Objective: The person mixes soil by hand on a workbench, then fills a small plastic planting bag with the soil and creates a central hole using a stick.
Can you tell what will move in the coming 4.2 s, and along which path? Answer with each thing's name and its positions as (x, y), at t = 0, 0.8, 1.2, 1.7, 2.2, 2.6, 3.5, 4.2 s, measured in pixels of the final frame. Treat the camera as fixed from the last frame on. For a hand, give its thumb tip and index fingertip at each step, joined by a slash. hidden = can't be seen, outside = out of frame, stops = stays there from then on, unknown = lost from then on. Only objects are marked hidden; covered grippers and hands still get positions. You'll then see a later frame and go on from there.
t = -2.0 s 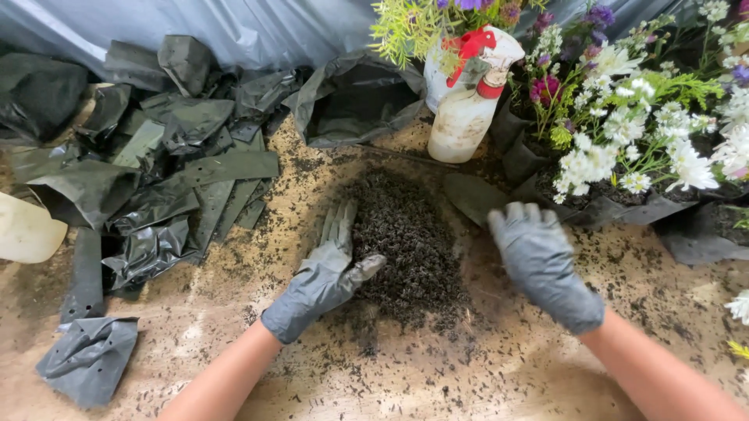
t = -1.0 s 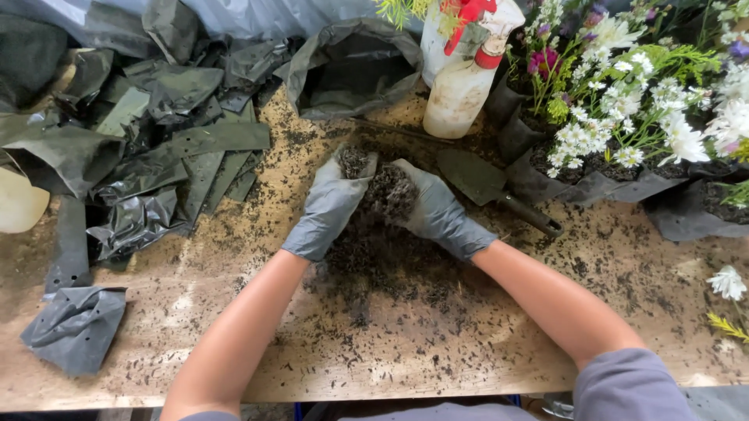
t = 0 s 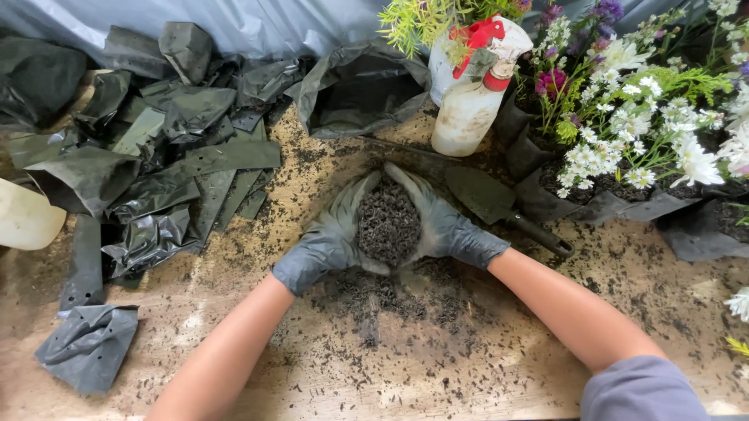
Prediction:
pile of dark soil: (387, 225) (391, 203) (390, 240) (384, 220) (395, 225) (392, 246) (393, 237) (393, 224)
left hand: (391, 273)/(372, 175) (373, 152)/(368, 154) (372, 296)/(366, 216) (415, 271)/(404, 176) (391, 259)/(387, 168) (362, 300)/(351, 225) (347, 229)/(366, 196) (385, 223)/(375, 195)
right hand: (389, 270)/(386, 160) (400, 189)/(399, 149) (410, 305)/(399, 183) (394, 218)/(384, 185) (416, 251)/(397, 165) (411, 308)/(412, 182) (405, 233)/(386, 172) (410, 265)/(388, 169)

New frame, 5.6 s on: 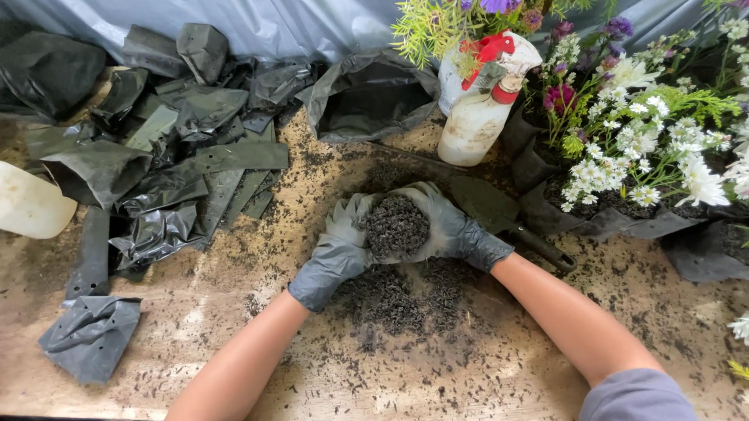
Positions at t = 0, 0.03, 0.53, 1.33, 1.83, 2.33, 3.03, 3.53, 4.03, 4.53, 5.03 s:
pile of dark soil: (397, 230) (397, 231) (390, 231) (393, 238) (398, 238) (397, 243) (396, 225) (404, 258) (408, 249) (389, 248) (386, 249)
left hand: (393, 260)/(384, 196) (390, 250)/(381, 196) (377, 254)/(369, 192) (371, 243)/(370, 208) (402, 207)/(380, 171) (405, 240)/(401, 180) (416, 266)/(390, 177) (392, 306)/(382, 203) (391, 279)/(362, 204) (384, 286)/(360, 208) (386, 281)/(366, 197)
right hand: (393, 259)/(390, 185) (393, 259)/(390, 185) (408, 261)/(394, 187) (395, 262)/(382, 191) (406, 239)/(392, 172) (407, 285)/(386, 188) (403, 228)/(391, 183) (422, 275)/(412, 207) (421, 244)/(385, 197) (389, 266)/(379, 199) (385, 263)/(380, 199)

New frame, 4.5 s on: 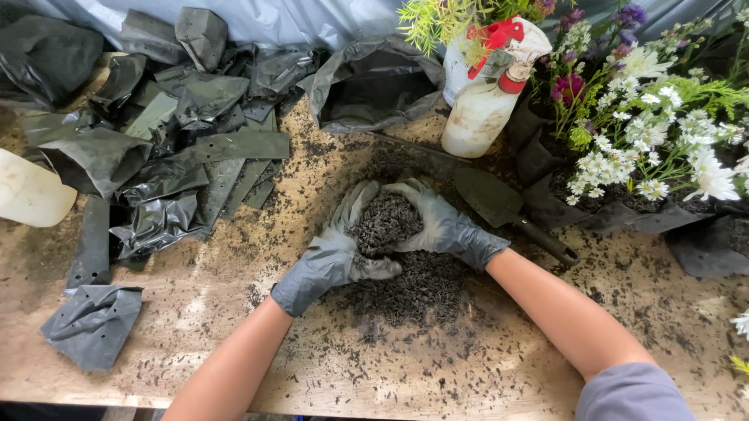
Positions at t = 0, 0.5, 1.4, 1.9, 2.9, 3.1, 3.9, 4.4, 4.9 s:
pile of dark soil: (390, 234) (387, 235) (398, 243) (394, 219) (397, 238) (400, 244) (401, 250) (404, 237) (396, 257)
left hand: (384, 272)/(361, 194) (386, 268)/(367, 183) (385, 306)/(385, 187) (384, 251)/(382, 183) (379, 177)/(365, 155) (354, 197)/(365, 173) (430, 220)/(411, 204) (399, 257)/(378, 195) (385, 305)/(360, 206)
right hand: (389, 252)/(380, 185) (386, 249)/(382, 185) (412, 300)/(413, 179) (398, 245)/(395, 179) (401, 165)/(399, 152) (417, 199)/(415, 166) (399, 217)/(430, 184) (414, 254)/(410, 177) (413, 273)/(418, 198)

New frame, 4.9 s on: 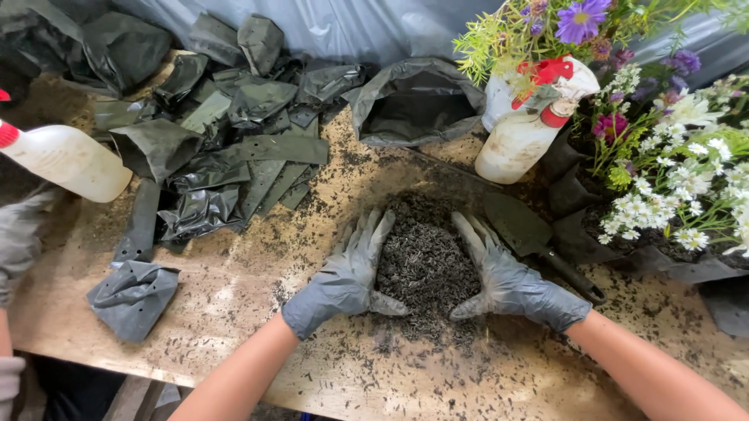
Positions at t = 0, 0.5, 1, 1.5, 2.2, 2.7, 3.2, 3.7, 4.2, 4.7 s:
pile of dark soil: (425, 265) (427, 238) (425, 252) (434, 227) (436, 253) (430, 225) (434, 230) (426, 258) (437, 257) (426, 242)
left hand: (407, 312)/(393, 212) (401, 263)/(407, 193) (384, 285)/(406, 191) (418, 266)/(422, 199) (424, 236)/(414, 187) (431, 242)/(405, 185) (415, 251)/(417, 181) (420, 218)/(422, 184) (432, 246)/(429, 198) (398, 265)/(425, 199)
right hand: (441, 283)/(454, 210) (442, 248)/(440, 188) (437, 317)/(447, 206) (425, 248)/(438, 179) (451, 296)/(471, 184) (421, 233)/(433, 201) (436, 237)/(460, 186) (432, 203)/(433, 174) (466, 240)/(452, 186) (423, 285)/(429, 190)

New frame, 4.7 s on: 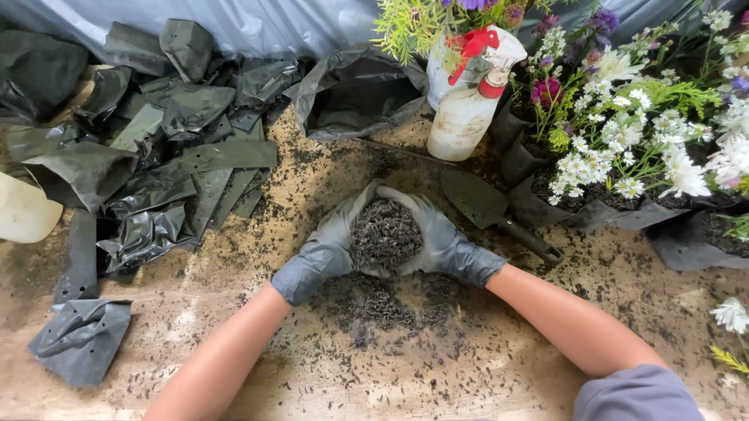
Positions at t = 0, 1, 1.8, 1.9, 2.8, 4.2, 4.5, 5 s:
pile of dark soil: (385, 237) (396, 256) (390, 236) (391, 234) (387, 240) (382, 261) (388, 246) (394, 247)
left hand: (362, 265)/(376, 195) (338, 253)/(367, 195) (367, 268)/(380, 201) (353, 261)/(377, 201) (386, 284)/(379, 189) (355, 317)/(341, 209) (379, 289)/(371, 197) (346, 275)/(373, 182)
right hand: (390, 280)/(381, 185) (420, 318)/(412, 196) (411, 274)/(395, 197) (409, 275)/(393, 191) (399, 285)/(386, 182) (425, 308)/(381, 195) (409, 288)/(379, 192) (427, 273)/(416, 199)

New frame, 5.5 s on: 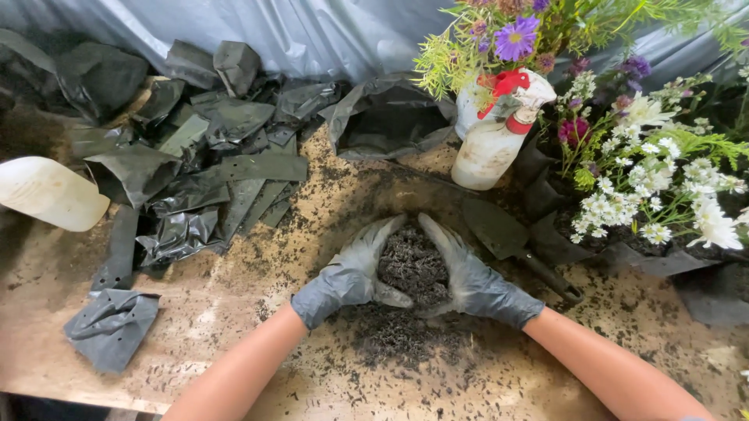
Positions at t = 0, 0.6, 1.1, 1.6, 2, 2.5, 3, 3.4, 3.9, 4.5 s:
pile of dark soil: (412, 269) (419, 268) (395, 283) (397, 278) (410, 292) (408, 271) (412, 295) (409, 289) stops
small black plastic planting bag: (236, 67) (236, 67) (236, 67) (236, 67) (236, 67) (236, 67) (236, 67) (236, 67) (236, 67) (385, 187)
left hand: (413, 306)/(407, 217) (409, 269)/(399, 188) (366, 311)/(372, 236) (366, 271)/(378, 222) (379, 256)/(381, 238) (397, 294)/(402, 224) (406, 269)/(402, 217) (345, 216)/(343, 191) (242, 100)/(232, 98) (342, 181)/(337, 179)
right hand: (419, 323)/(421, 212) (420, 232)/(439, 206) (413, 242)/(439, 216) (397, 247)/(391, 188) (457, 283)/(450, 249) (406, 297)/(407, 211) (458, 273)/(442, 218) (468, 272)/(453, 250) (490, 332)/(476, 309) (474, 241)/(459, 221)

